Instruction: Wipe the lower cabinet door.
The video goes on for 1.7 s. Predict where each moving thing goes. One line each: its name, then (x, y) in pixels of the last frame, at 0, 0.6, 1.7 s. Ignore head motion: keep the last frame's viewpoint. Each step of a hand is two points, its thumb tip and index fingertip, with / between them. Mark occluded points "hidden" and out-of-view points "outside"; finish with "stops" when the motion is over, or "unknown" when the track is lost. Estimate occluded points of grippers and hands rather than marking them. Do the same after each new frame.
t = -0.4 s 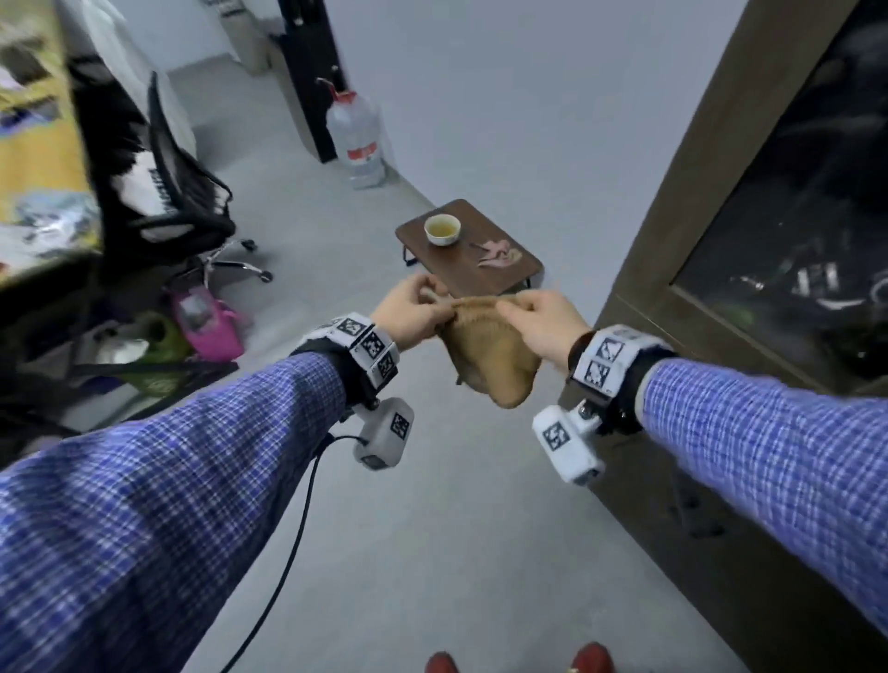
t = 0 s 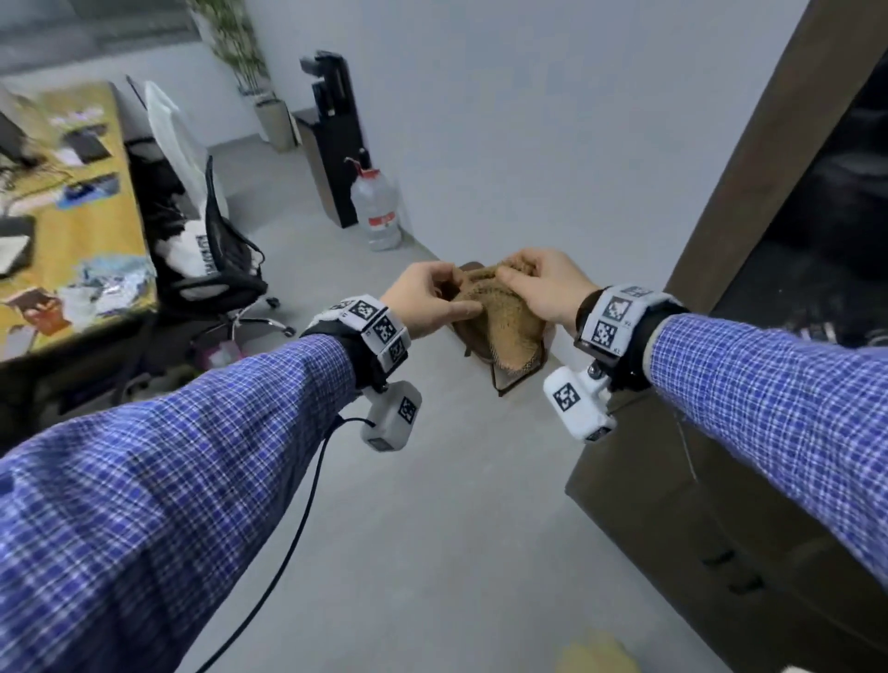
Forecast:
brown cloth: (502, 319) (466, 245) (484, 290)
left hand: (477, 305)/(463, 299) (453, 219)/(446, 220) (469, 285)/(472, 281)
right hand: (495, 269)/(495, 273) (474, 228)/(474, 237) (492, 292)/(492, 289)

